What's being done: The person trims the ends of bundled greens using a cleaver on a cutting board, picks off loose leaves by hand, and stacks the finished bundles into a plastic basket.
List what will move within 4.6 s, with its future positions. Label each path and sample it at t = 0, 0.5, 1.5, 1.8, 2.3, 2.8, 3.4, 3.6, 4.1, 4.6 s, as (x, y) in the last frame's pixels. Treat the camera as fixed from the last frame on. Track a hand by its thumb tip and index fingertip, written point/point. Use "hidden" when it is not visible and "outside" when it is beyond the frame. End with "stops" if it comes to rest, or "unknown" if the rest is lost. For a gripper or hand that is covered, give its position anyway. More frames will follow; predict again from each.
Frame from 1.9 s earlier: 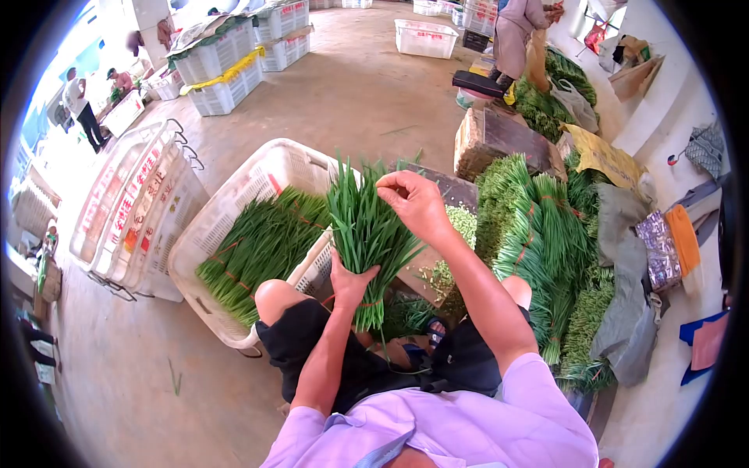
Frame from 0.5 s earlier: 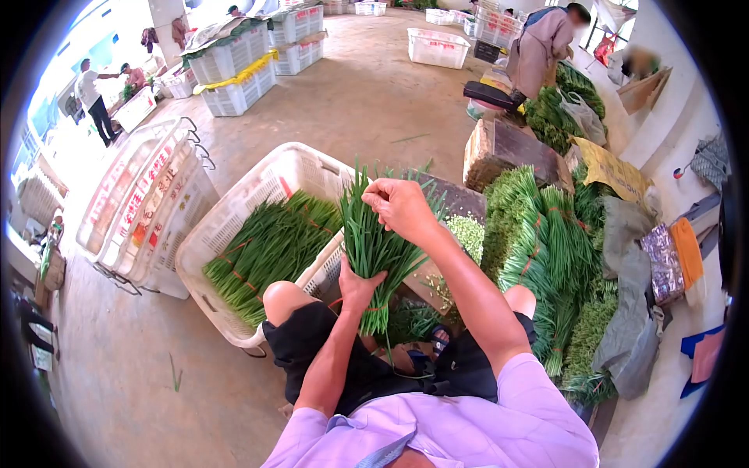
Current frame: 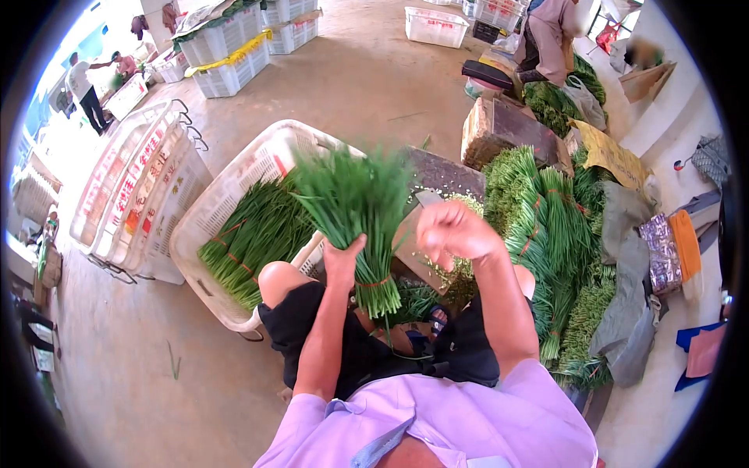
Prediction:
bundle of greens with red tie: (360, 228) (371, 234) (375, 232) (371, 230) (375, 230) (371, 231) (386, 233) (383, 235) (383, 237) (406, 240)
left hand: (363, 237)/(345, 223) (352, 237)/(350, 228) (357, 239)/(353, 230) (357, 239)/(354, 233) (365, 243)/(365, 237) (351, 238)/(349, 232) (367, 244)/(380, 241) (382, 244)/(380, 233) (367, 246)/(367, 237) (391, 232)/(403, 229)
right hand: (445, 217)/(435, 227) (389, 229)/(396, 218) (397, 230)/(402, 216) (434, 203)/(461, 188) (373, 234)/(375, 227) (423, 282)/(417, 287) (393, 269)/(394, 253) (383, 286)/(408, 254) (396, 259)/(406, 243) (424, 267)/(417, 258)

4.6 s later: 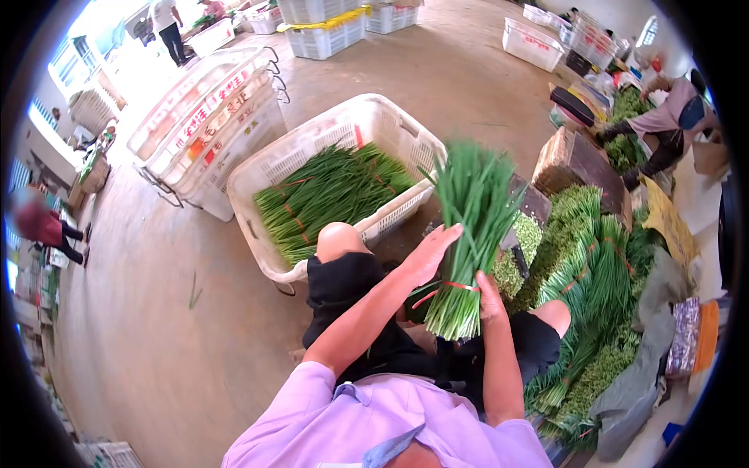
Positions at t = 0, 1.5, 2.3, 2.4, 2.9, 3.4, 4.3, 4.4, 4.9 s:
bundle of greens with red tie: (468, 240) (438, 205) (387, 188) hidden hidden hidden hidden hidden hidden
bundle of greens with long red tie: (613, 260) (613, 260) (613, 260) (613, 260) (613, 260) (619, 263) (548, 227) (514, 232) (497, 241)
left hand: (459, 226)/(470, 227) (440, 201)/(455, 173) (400, 203)/(389, 194) (404, 204)/(392, 198) (381, 188)/(379, 194) (336, 191)/(334, 199) (544, 184)/(536, 174) (526, 208)/(519, 181) (488, 230)/(489, 202)
right hand: (477, 271)/(471, 262) (518, 179)/(462, 203) (570, 306)/(532, 297) (603, 337)/(566, 318) (566, 351)/(562, 356) (596, 276)/(607, 283) (526, 305)/(540, 283) (518, 317)/(515, 295) (484, 254)/(497, 214)

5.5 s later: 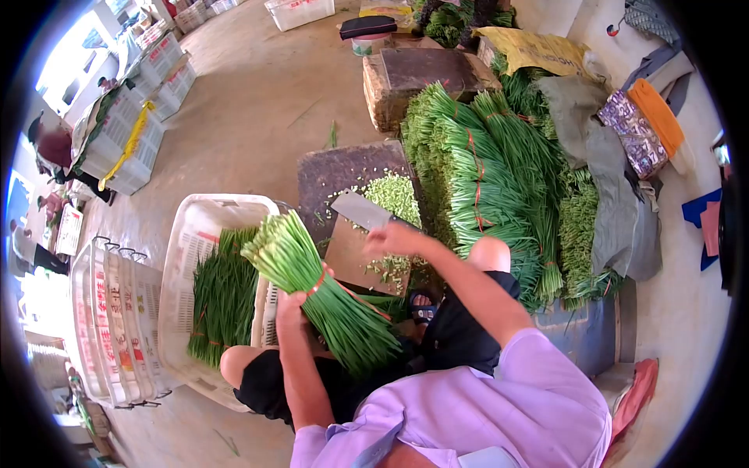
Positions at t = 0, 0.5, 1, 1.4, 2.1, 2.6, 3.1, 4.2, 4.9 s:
bundle of greens with long red tie: (325, 292) (323, 264) (327, 266) (321, 267) (320, 266) (320, 262) (324, 263) (334, 295) (348, 301)
cleaver with black handle: (369, 214) (385, 200) (411, 216) (393, 243) (378, 231) (360, 216) (384, 216) (370, 245) (370, 245)
left hand: (302, 293)/(317, 263) (351, 273)/(338, 224) (374, 258)/(351, 214) (371, 253)/(353, 222) (366, 248)/(356, 226) (369, 248)/(359, 227) (366, 251)/(351, 221) (301, 275)/(267, 245) (289, 270)/(277, 259)
right hand: (366, 253)/(370, 245) (415, 223)/(416, 213) (427, 252)/(434, 248) (412, 271)/(418, 264) (387, 252)/(394, 249) (382, 241)/(384, 237) (399, 243)/(405, 235) (323, 278)/(326, 235) (336, 298)/(336, 246)

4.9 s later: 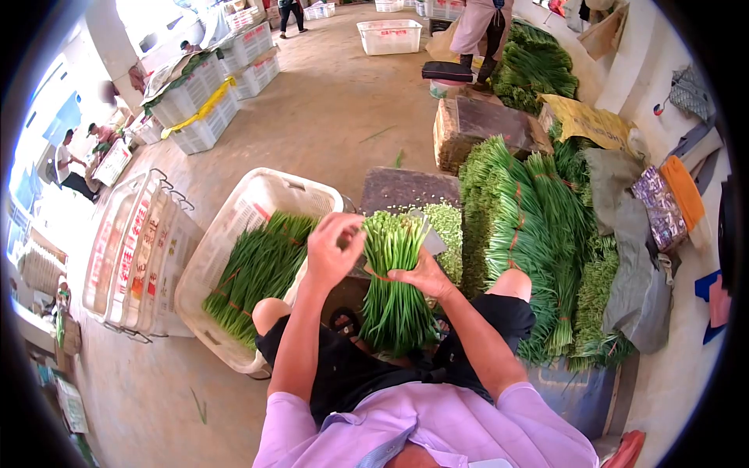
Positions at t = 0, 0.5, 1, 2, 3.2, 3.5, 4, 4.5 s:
bundle of greens with long red tie: (396, 283) (395, 284) (424, 236) (309, 237) (340, 242) (338, 240) (348, 239) (355, 244)
left hand: (365, 233)/(360, 220) (356, 210)/(355, 213) (371, 290)/(398, 295) (299, 234)/(319, 224) (334, 262)/(360, 249) (327, 260)/(359, 249) (326, 265)/(371, 257) (332, 266)/(375, 258)
right hand: (388, 275)/(398, 236) (391, 281)/(398, 242) (413, 262)/(423, 227) (385, 301)/(390, 298) (362, 219)/(370, 219) (398, 206)/(395, 210) (382, 177)/(382, 179) (411, 182)/(409, 185)

